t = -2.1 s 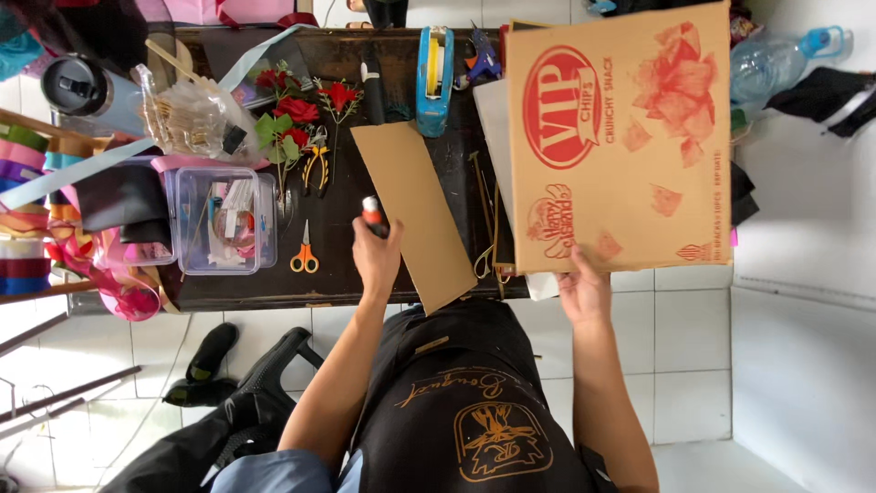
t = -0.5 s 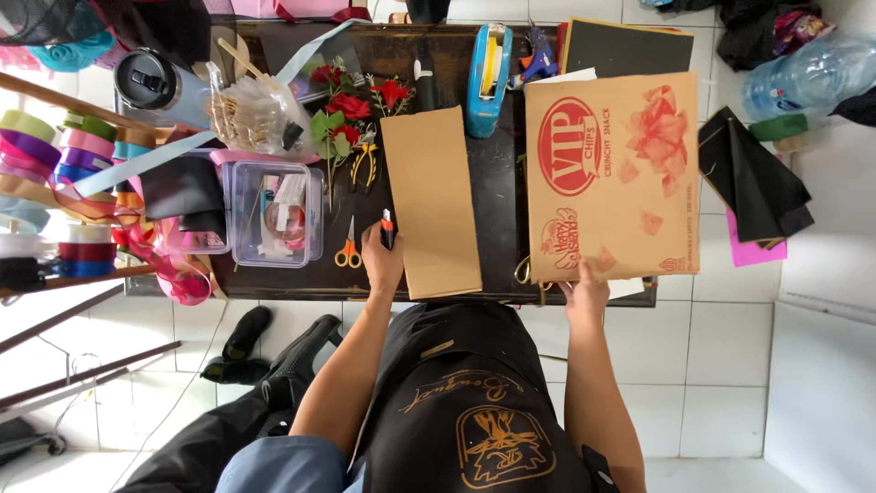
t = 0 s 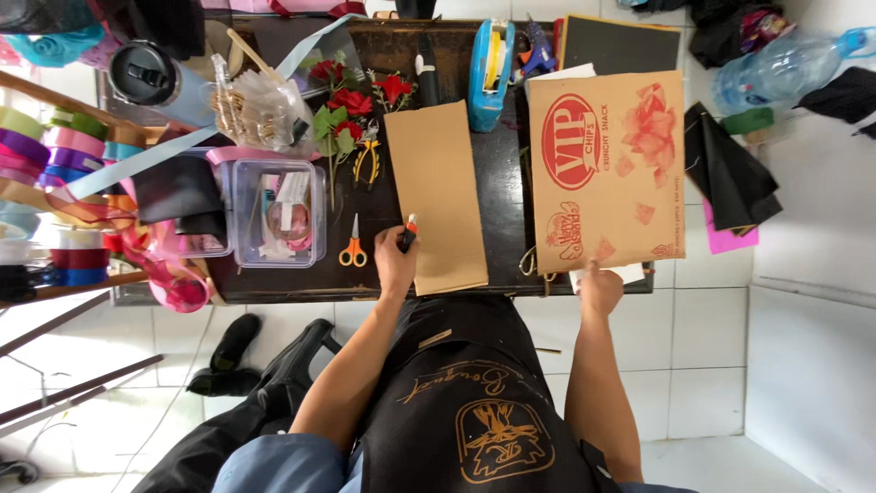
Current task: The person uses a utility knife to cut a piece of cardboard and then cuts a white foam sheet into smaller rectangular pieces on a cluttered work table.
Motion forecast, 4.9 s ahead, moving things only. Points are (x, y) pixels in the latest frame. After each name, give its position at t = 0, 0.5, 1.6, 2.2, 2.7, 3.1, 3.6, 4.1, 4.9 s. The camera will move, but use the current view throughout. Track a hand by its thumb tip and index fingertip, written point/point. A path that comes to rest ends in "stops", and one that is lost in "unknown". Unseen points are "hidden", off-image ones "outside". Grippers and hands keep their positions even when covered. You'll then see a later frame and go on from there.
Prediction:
orange and black utility knife: (407, 234) (502, 230) (539, 214) (539, 214) (539, 214) (539, 214) (511, 238) (619, 287) (628, 220)
white foam sheet: (564, 73) (564, 73) (564, 73) (532, 133) (478, 175) (430, 165) (457, 186) (499, 214) (507, 219)
left hand: (417, 240)/(404, 229) (499, 236)/(492, 224) (542, 226)/(535, 218) (565, 177)/(554, 169) (489, 203)/(471, 185) (413, 199)/(394, 197) (452, 219)/(431, 216) (495, 248)/(482, 252) (443, 255)/(391, 250)
right hand: (587, 256)/(577, 280) (482, 258)/(483, 252) (572, 257)/(603, 223) (577, 259)/(602, 224) (556, 250)/(578, 222) (562, 247)/(548, 235) (494, 254)/(499, 236) (582, 293)/(588, 286) (590, 223)/(610, 231)

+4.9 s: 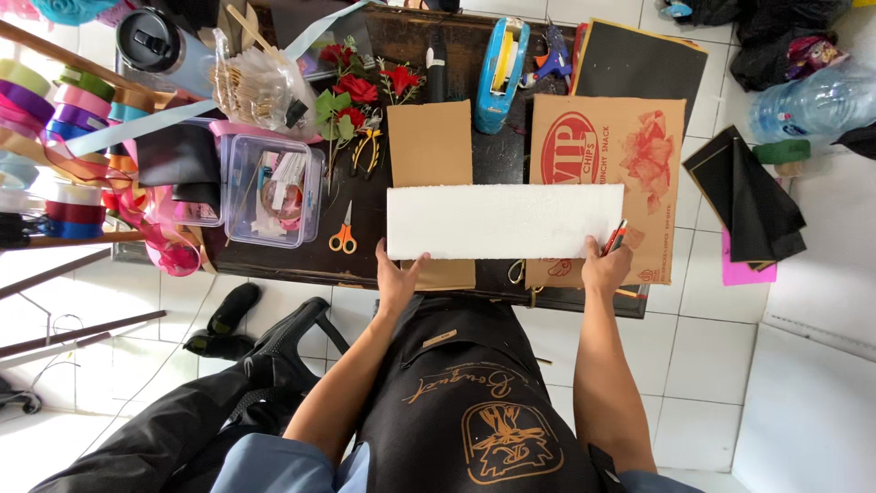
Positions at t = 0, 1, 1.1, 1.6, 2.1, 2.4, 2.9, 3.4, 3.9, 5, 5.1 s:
VIP Chips printed cardboard sheet: (604, 192) (604, 192) (604, 192) (604, 192) (598, 193) (597, 188) (596, 182) (602, 174) (602, 174) (588, 175) (589, 173)
plain brown cardboard strip: (431, 167) (391, 206) (398, 202) (417, 180) stops
orange and black utility knife: (615, 240) (607, 245) (603, 246) (624, 251) (697, 275) (740, 283) (734, 284) (718, 305) (753, 310) (725, 293) (721, 289)
white foam sheet: (504, 222) (499, 226) (498, 226) (500, 220) (527, 219) (538, 231) (557, 234) (548, 230) (556, 236) (554, 237) (540, 235)
black gold-edged wrapping paper: (639, 64) (639, 64) (639, 64) (639, 64) (639, 64) (653, 65) (666, 68) (700, 78) (720, 163) (740, 153) (744, 151)
red wrapping paper in clear sleeve: (580, 55) (580, 55) (580, 55) (580, 55) (580, 55) (580, 55) (678, 174) (608, 286) (618, 291) stops
left hand: (429, 251)/(380, 239) (373, 273)/(363, 250) (375, 262)/(365, 246) (380, 239)/(374, 227) (509, 268)/(546, 201) (511, 276)/(545, 218) (534, 263)/(575, 239) (529, 259)/(558, 228) (537, 260)/(561, 228) (524, 264)/(523, 190) (502, 271)/(520, 192)
right hand: (589, 237)/(608, 248) (587, 243)/(606, 254) (585, 244)/(603, 255) (600, 247)/(614, 260) (651, 273)/(664, 280) (653, 269)/(661, 278) (669, 261)/(656, 270) (624, 293)/(635, 294) (663, 283)/(679, 289) (646, 288)/(659, 290) (648, 285)/(663, 287)

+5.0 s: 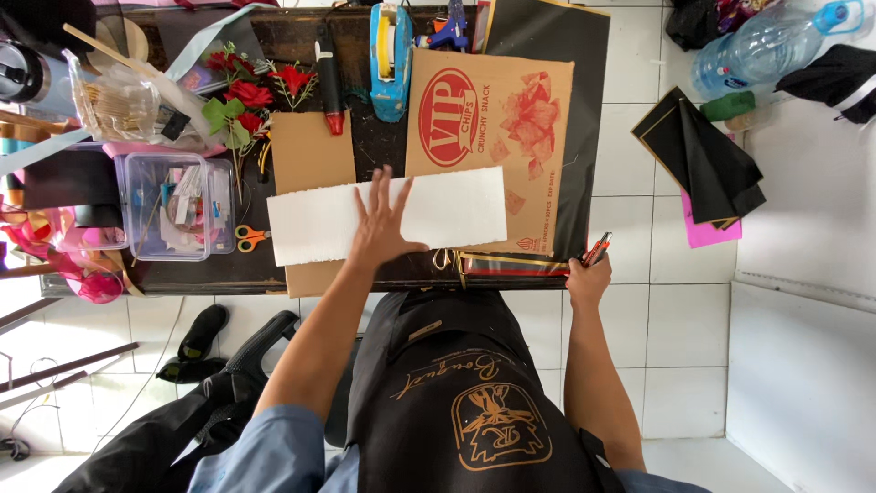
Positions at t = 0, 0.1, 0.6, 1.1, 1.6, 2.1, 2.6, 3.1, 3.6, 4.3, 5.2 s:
VIP Chips printed cardboard sheet: (486, 153) (488, 152) (489, 151) (558, 134) (620, 179) (514, 175) (443, 178) (355, 175) stops
orange and black utility knife: (594, 252) (595, 249) (560, 219) (618, 240) (653, 292) (575, 267) (569, 241) (561, 250) (585, 237) (511, 249) (553, 223)
white foam sheet: (387, 215) (380, 215) (364, 244) (315, 229) (326, 222) (231, 244) stops
black gold-edged wrapping paper: (575, 110) (577, 106) (523, 27) (523, 27) (523, 27) (523, 27) (539, 127) (501, 131) (525, 131) (504, 119) (493, 144)
red wrapping paper in clear sleeve: (513, 268) (511, 266) (445, 279) stops
left hand: (429, 250)/(412, 176) (412, 260)/(412, 179) (399, 299)/(411, 224) (397, 285)/(386, 210) (388, 265)/(373, 199) (474, 219)/(452, 204) (387, 233)/(375, 227) (326, 254)/(322, 257) (321, 253)/(299, 250) (429, 232)/(426, 216) (484, 250)/(475, 225)
right hand: (569, 260)/(581, 260) (570, 256)/(584, 257) (531, 224)/(549, 229) (596, 221)/(612, 232) (640, 268)/(647, 281) (552, 248)/(561, 253) (545, 246)/(575, 250) (520, 259)/(545, 254) (557, 235)/(572, 244) (503, 243)/(511, 240) (522, 232)/(535, 239)

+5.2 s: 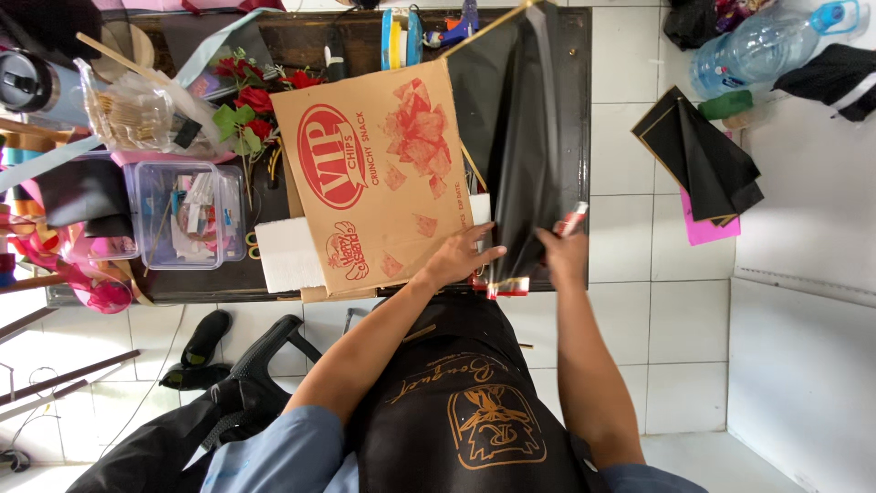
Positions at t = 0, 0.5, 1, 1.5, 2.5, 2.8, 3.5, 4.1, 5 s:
VIP Chips printed cardboard sheet: (374, 174) (374, 174) (377, 178) (379, 177) (445, 174) (493, 179) (700, 105) (540, 175) (515, 163)
orange and black utility knife: (568, 222) (622, 255) (617, 251) (574, 202) (579, 227) (619, 221) (761, 238) (648, 227) (604, 190)
white foam sheet: (287, 255) (287, 255) (287, 255) (287, 255) (287, 255) (287, 255) (372, 229) (330, 246) (253, 283)
black gold-edged wrapping paper: (517, 144) (558, 162) (548, 164) (539, 108) (503, 45) stops
left hand: (503, 250)/(492, 225) (357, 224)/(333, 206) (350, 228)/(304, 210) (352, 228)/(304, 208) (372, 209)/(372, 201) (405, 216)/(404, 203) (389, 282)/(362, 218) (353, 291)/(346, 214) (342, 305)/(319, 230)
right hand: (536, 231)/(550, 238) (596, 254)/(610, 257) (593, 251)/(604, 256) (550, 197)/(564, 203) (556, 218)/(560, 222) (580, 224)/(602, 229) (730, 218)/(745, 234) (614, 222)/(632, 229) (586, 197)/(598, 200)

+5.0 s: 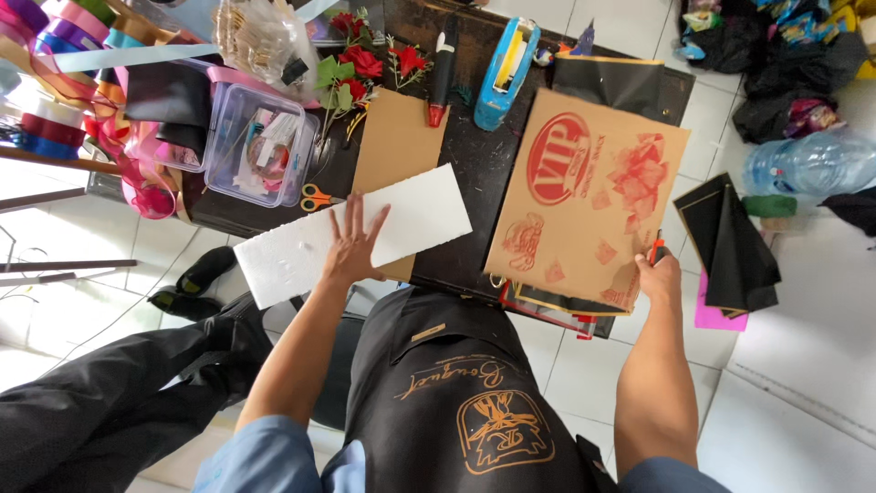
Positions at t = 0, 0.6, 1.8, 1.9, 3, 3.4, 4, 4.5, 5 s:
plain brown cardboard strip: (394, 162) (394, 162) (394, 162) (417, 147) (342, 159) (550, 203) (555, 205) (578, 199) (587, 221)
orange and black utility knife: (656, 251) (657, 248) (603, 228) (591, 225) (617, 249) (590, 231) (601, 234) (584, 233) (593, 249)
white foam sheet: (353, 236) (442, 230) (475, 213) (469, 214) (510, 212) (452, 196) (471, 205) stops
left hand: (382, 281)/(387, 203) (451, 280)/(484, 207) (346, 214)/(330, 202) (351, 222)/(344, 209) (302, 225)/(294, 222) (488, 246)/(479, 236) (548, 251)/(571, 222) (530, 234)/(508, 189) (528, 219)/(511, 208)
right hand: (636, 252)/(646, 258) (644, 246)/(655, 248) (600, 236)/(591, 248) (590, 236)/(581, 250) (619, 251)/(609, 258) (591, 237)/(579, 244) (594, 246)/(602, 239) (582, 244)/(580, 245) (575, 262)/(586, 256)

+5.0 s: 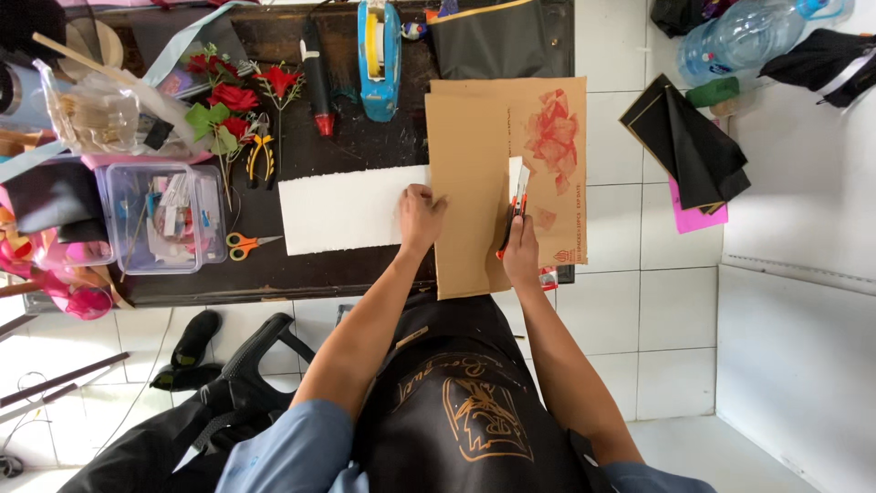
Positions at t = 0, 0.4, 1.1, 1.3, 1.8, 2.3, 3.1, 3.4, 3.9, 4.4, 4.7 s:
plain brown cardboard strip: (471, 194) (446, 200) stops
orange and black utility knife: (516, 208) (520, 209) (535, 206) (534, 207) (536, 210) (553, 217) (551, 216) (549, 216) (546, 214) (534, 208) (530, 209)
left hand: (447, 200)/(427, 195) (440, 211)/(425, 187) (481, 229)/(483, 190) (467, 210)/(428, 171) (472, 213)/(454, 175) (481, 219)/(452, 172) stops
right hand: (503, 227)/(513, 217) (526, 209)/(516, 219) (540, 209)/(522, 214) (541, 209)/(524, 215) (545, 211)/(529, 210) (562, 216)/(549, 216) (558, 221)/(543, 220) (557, 221)/(543, 221) (553, 217)/(544, 216) (540, 211)/(525, 211) (536, 212)/(522, 215)

